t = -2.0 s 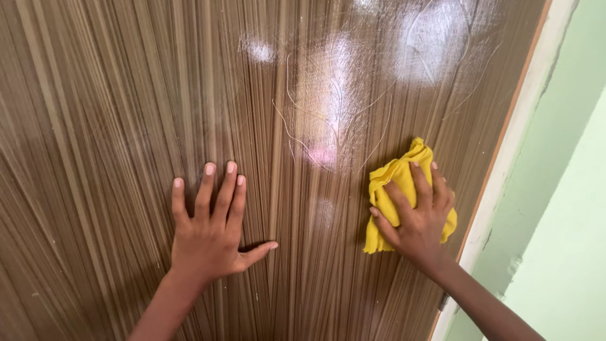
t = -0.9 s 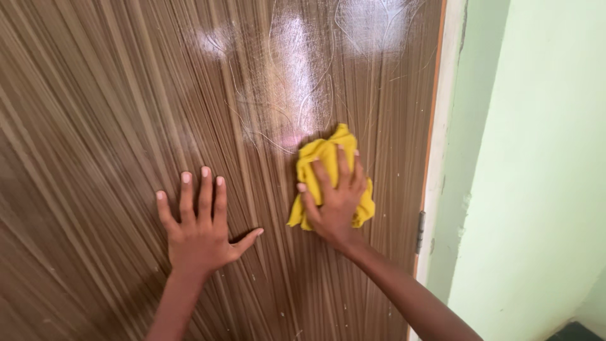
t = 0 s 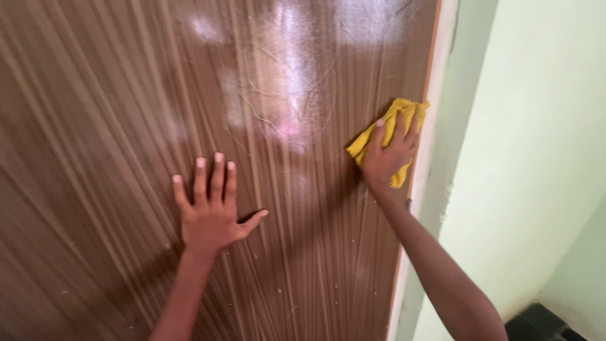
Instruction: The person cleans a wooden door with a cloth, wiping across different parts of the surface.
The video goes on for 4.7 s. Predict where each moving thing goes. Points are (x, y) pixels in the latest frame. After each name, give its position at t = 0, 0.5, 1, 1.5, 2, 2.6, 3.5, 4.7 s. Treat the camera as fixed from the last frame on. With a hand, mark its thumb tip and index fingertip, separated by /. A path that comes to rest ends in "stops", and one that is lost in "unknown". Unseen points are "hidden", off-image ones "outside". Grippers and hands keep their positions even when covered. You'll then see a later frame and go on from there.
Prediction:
yellow cloth: (390, 140) (282, 168) (381, 149) (386, 161) (387, 170) (387, 174) (383, 170) (379, 71)
left hand: (265, 209)/(229, 163) (273, 213)/(239, 165) (271, 213)/(236, 162) (270, 207)/(234, 157) (270, 207)/(232, 158) (269, 207)/(234, 158) (268, 210)/(234, 160) (270, 232)/(243, 193)
right hand: (375, 124)/(394, 111) (256, 188)/(255, 165) (356, 152)/(369, 134) (371, 154)/(386, 141) (374, 157)/(393, 148) (374, 162)/(393, 152) (372, 159)/(390, 149) (346, 98)/(350, 67)

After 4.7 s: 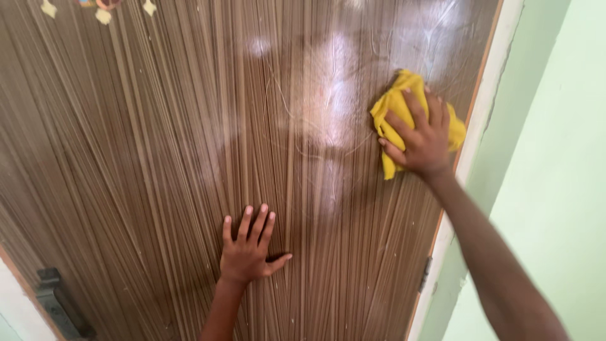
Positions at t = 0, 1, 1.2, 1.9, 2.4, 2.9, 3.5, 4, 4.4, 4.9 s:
yellow cloth: (414, 121) (360, 162) (334, 174) (340, 178) (343, 178) (342, 178) (233, 162) (319, 139) (282, 141) (281, 146)
left hand: (290, 255)/(272, 214) (303, 264)/(284, 227) (303, 266)/(286, 231) (207, 213)/(182, 169) (208, 211)/(184, 169) (206, 212)/(181, 170) (205, 215)/(180, 173) (200, 214)/(173, 171) (200, 213)/(173, 168) (201, 209)/(173, 165)
right hand: (379, 141)/(386, 115) (333, 156)/(354, 138) (305, 171)/(324, 154) (314, 173)/(333, 156) (317, 173)/(338, 157) (317, 172)/(337, 156) (208, 168)/(220, 139) (289, 130)/(307, 109) (253, 145)/(266, 121) (251, 154)/(261, 129)

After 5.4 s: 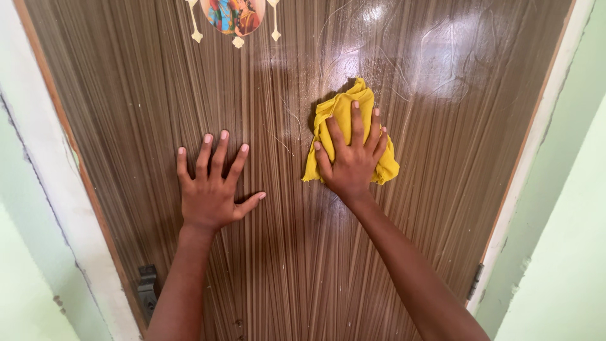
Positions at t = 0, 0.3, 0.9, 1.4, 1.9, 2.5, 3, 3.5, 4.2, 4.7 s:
yellow cloth: (350, 134) (350, 135) (348, 136) (349, 140) (349, 144) (392, 111) (394, 120) (342, 140) (380, 131) (389, 120)
left hand: (264, 192)/(243, 146) (263, 194)/(243, 148) (262, 194)/(241, 148) (262, 196)/(242, 151) (263, 196)/(244, 152) (263, 170)/(229, 158) (284, 157)/(261, 109) (305, 165)/(283, 116) (339, 159)/(336, 101) (363, 109)/(343, 79)
right hand: (319, 141)/(331, 118) (318, 142)/(330, 119) (317, 144)/(330, 120) (317, 147)/(329, 124) (316, 150)/(329, 128) (362, 107)/(382, 98) (366, 109)/(391, 93) (313, 156)/(308, 126) (349, 143)/(356, 118) (354, 133)/(363, 105)

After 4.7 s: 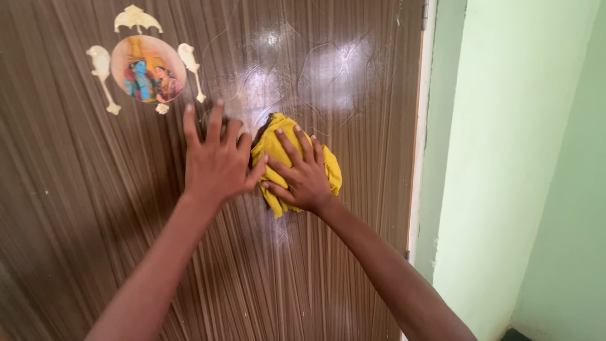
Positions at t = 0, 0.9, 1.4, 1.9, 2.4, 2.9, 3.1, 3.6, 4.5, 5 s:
yellow cloth: (294, 163) (386, 140) (287, 130) (297, 149) (380, 112) (305, 122) (237, 132) (127, 171) (122, 199) (310, 122)
left hand: (266, 158)/(239, 133) (252, 168)/(223, 108) (263, 175)/(222, 113) (253, 171)/(216, 108) (244, 161)/(217, 110) (258, 169)/(212, 118) (211, 174)/(145, 132) (106, 211)/(16, 167) (100, 231)/(14, 175) (215, 170)/(197, 125)
right hand: (264, 181)/(267, 154) (381, 120)/(394, 107) (260, 121)/(269, 96) (273, 163)/(259, 140) (371, 95)/(378, 75) (281, 107)/(300, 79) (204, 120)/(222, 86) (73, 192)/(55, 156) (75, 226)/(45, 190) (283, 122)/(279, 95)

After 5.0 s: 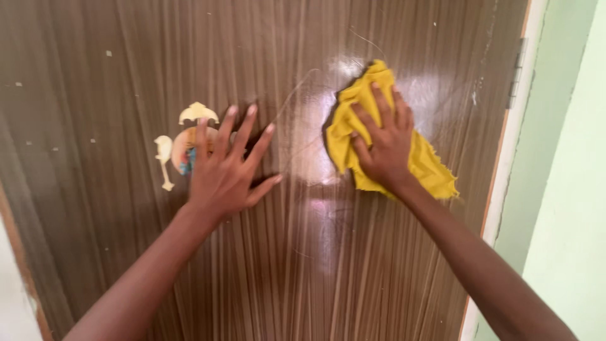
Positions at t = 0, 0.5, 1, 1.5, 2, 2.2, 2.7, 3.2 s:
yellow cloth: (383, 137) (473, 140) (483, 118) (362, 110) (355, 128) (348, 122) (370, 135) (476, 83)
left hand: (279, 178)/(268, 130) (335, 124)/(328, 73) (367, 106)/(340, 35) (368, 136)/(353, 67) (355, 145)/(339, 89) (334, 141)/(327, 92) (360, 174)/(315, 103) (362, 165)/(309, 100)
right hand: (354, 134)/(353, 106) (458, 135)/(471, 109) (453, 100)/(471, 74) (330, 156)/(319, 93) (362, 139)/(339, 125) (339, 136)/(326, 107) (374, 133)/(371, 111) (463, 78)/(499, 57)

